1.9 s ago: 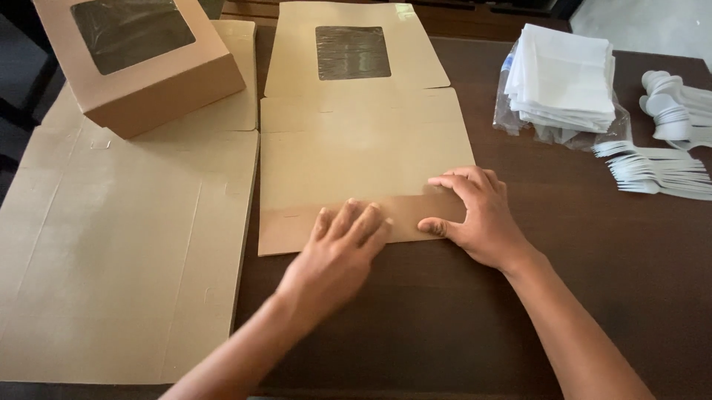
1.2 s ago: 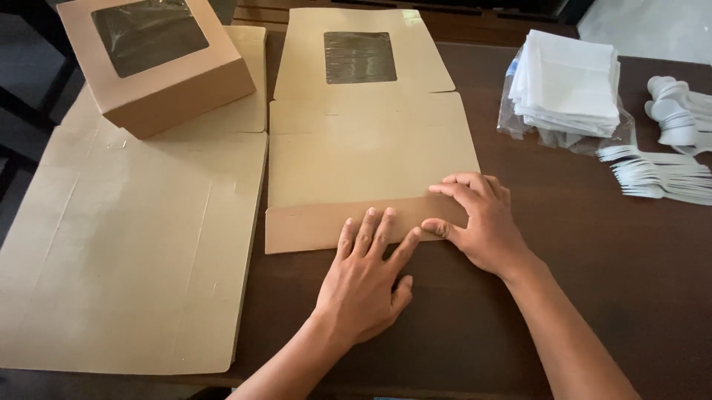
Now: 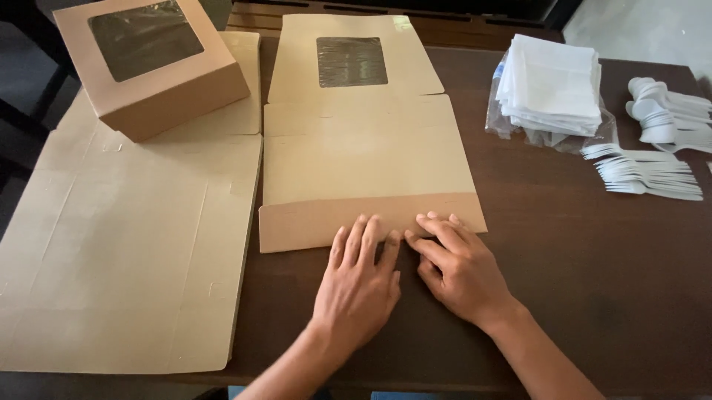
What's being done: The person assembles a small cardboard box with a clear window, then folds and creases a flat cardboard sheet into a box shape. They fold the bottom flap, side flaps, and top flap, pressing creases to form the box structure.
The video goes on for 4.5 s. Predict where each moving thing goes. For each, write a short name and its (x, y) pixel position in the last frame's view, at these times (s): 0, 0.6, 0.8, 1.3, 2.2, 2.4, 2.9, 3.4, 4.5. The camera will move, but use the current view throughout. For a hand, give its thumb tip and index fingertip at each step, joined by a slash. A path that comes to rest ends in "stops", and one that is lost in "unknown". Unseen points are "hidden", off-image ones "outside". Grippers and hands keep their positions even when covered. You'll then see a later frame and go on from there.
left hand: (395, 274)/(394, 231) (355, 271)/(350, 236) (335, 274)/(328, 239) (312, 275)/(310, 239) (302, 277)/(302, 232) (301, 275)/(303, 232) (325, 276)/(318, 240) (386, 270)/(387, 226) (374, 278)/(382, 237)
right hand: (428, 254)/(409, 236) (432, 253)/(411, 235) (432, 253)/(413, 236) (389, 263)/(371, 238) (382, 261)/(368, 242) (409, 258)/(392, 240) (476, 252)/(459, 233) (485, 253)/(465, 232) (488, 252)/(466, 233)

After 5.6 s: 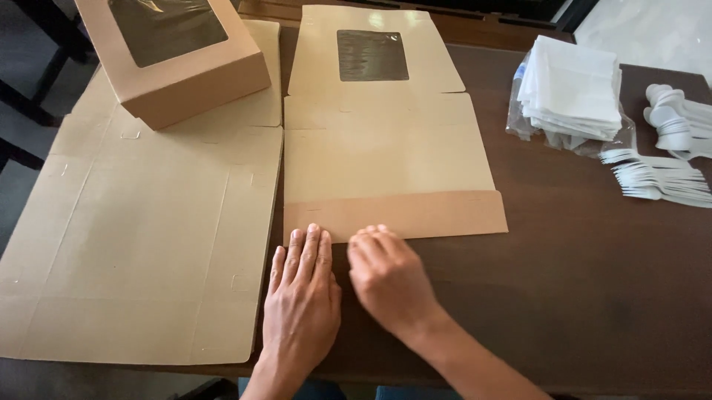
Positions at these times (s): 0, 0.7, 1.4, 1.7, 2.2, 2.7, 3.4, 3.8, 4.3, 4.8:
flat cardboard box blank with clear window: (382, 128) (384, 128) (388, 129) (398, 154) (410, 208) (409, 234) (401, 246) (415, 261) stops
left hand: (331, 279)/(326, 236) (328, 275)/(323, 236) (354, 250)/(348, 208) (383, 316)/(369, 250) outside/(370, 325) (352, 394)/(365, 363) outside/(352, 384) outside (193, 306)/(281, 264) (332, 343)/(359, 303)
right hand: (358, 255)/(350, 245) (398, 248)/(390, 242) (461, 253)/(467, 225) (472, 303)/(476, 244) outside/(490, 327) outside/(488, 352) (556, 368)/(523, 317) (588, 329)/(502, 290) (515, 327)/(488, 292) (520, 314)/(488, 287)

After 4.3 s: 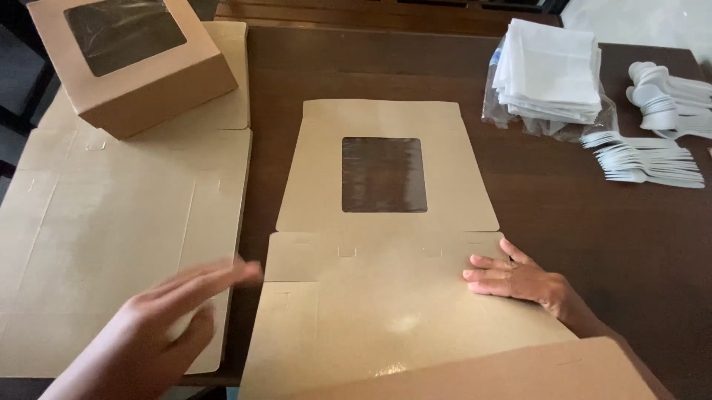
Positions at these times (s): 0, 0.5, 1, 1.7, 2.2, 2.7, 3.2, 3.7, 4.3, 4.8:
flat cardboard box blank with clear window: (389, 261) (391, 260) (395, 232) (404, 203) (398, 199) (391, 200) (386, 198) (381, 196) (369, 160) (368, 158)
left hand: (155, 317)/(244, 269) (302, 347)/(329, 305) (306, 298)/(308, 300) (312, 251)/(315, 252) (322, 239)/(295, 244) (318, 245)/(258, 194) (328, 258)/(355, 220) (381, 269)/(394, 235) (359, 214)/(369, 196) (357, 226)/(353, 198)
right hand: (502, 321)/(474, 286) (506, 308)/(474, 281) (509, 291)/(479, 278) (487, 254)/(486, 229) (471, 239)/(490, 231) (469, 238)/(508, 223) (465, 247)/(514, 186) (463, 243)/(460, 214) (450, 200)/(444, 176) (450, 200)/(443, 176)

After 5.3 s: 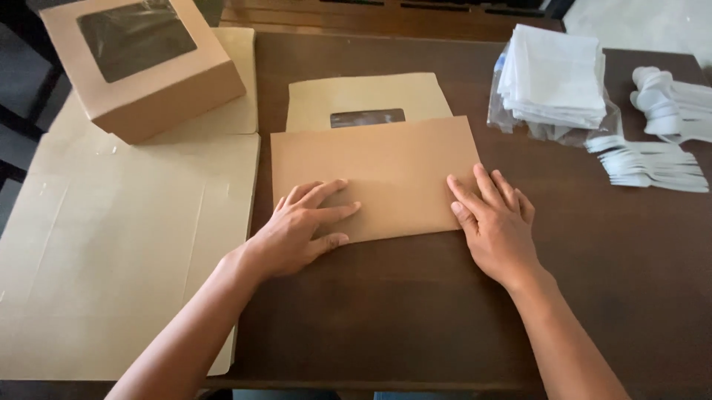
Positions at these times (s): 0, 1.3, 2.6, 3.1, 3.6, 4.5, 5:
left hand: (349, 243)/(353, 215) (342, 237)/(359, 212) (344, 237)/(356, 218) (360, 264)/(385, 232) (442, 275)/(459, 228) (370, 279)/(383, 238) (331, 287)/(339, 242)
right hand: (456, 207)/(450, 182) (359, 259)/(351, 238) (450, 246)/(442, 233) (490, 246)/(469, 231) (490, 246)/(468, 231) (494, 247)/(469, 225) (496, 246)/(471, 225)

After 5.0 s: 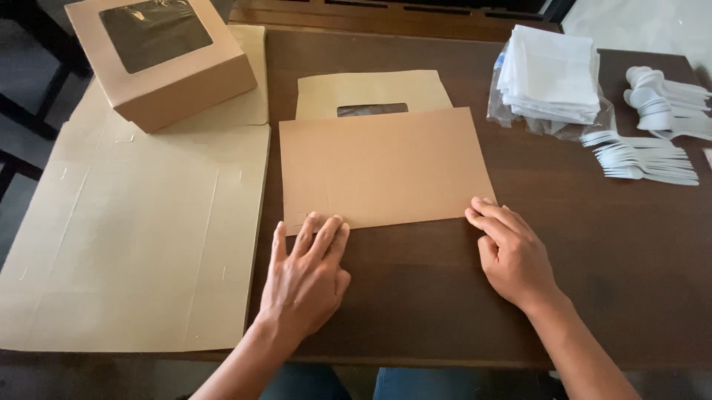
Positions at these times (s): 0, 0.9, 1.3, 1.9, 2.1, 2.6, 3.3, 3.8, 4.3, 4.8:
left hand: (336, 269)/(344, 226) (315, 249)/(319, 217) (315, 255)/(318, 217) (308, 259)/(317, 218) (308, 257)/(318, 217) (316, 258)/(320, 218) (438, 260)/(451, 214) (408, 267)/(426, 218) (315, 278)/(332, 229) (329, 265)/(329, 232)
right hand: (493, 232)/(469, 213) (380, 235)/(367, 223) (334, 239)/(327, 235) (398, 235)/(386, 225) (426, 231)/(414, 222) (493, 231)/(475, 215) (492, 231)/(475, 216) (500, 234)/(479, 212) (500, 233)/(478, 212) (493, 236)/(479, 213)

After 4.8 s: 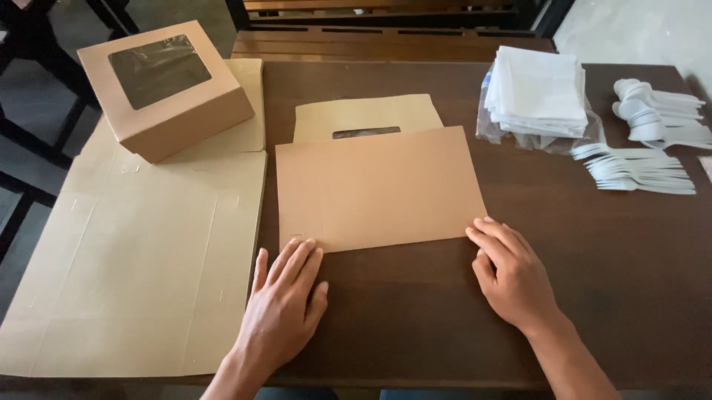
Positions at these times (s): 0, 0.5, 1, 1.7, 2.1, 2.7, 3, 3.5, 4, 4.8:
flat cardboard box blank with clear window: (375, 177) (375, 173) (386, 189) (375, 209) (375, 216) (398, 202) (400, 207) (402, 234) (409, 261) (410, 256)
left hand: (321, 285)/(321, 252) (346, 182)/(342, 148) (371, 203)/(358, 165) (356, 218)/(356, 191) (389, 168)/(399, 152) (448, 155)/(468, 144) (447, 153)/(463, 143) (420, 165)/(419, 141) (390, 223)/(366, 176) (359, 244)/(341, 227)
right hand: (484, 251)/(469, 229) (467, 254)/(462, 227) (430, 241)/(449, 201) (384, 196)/(391, 168) (393, 207)/(392, 186) (374, 258)/(368, 214) (334, 292)/(323, 272) (398, 324)/(385, 302) (506, 288)/(502, 246) (479, 184)/(487, 181)

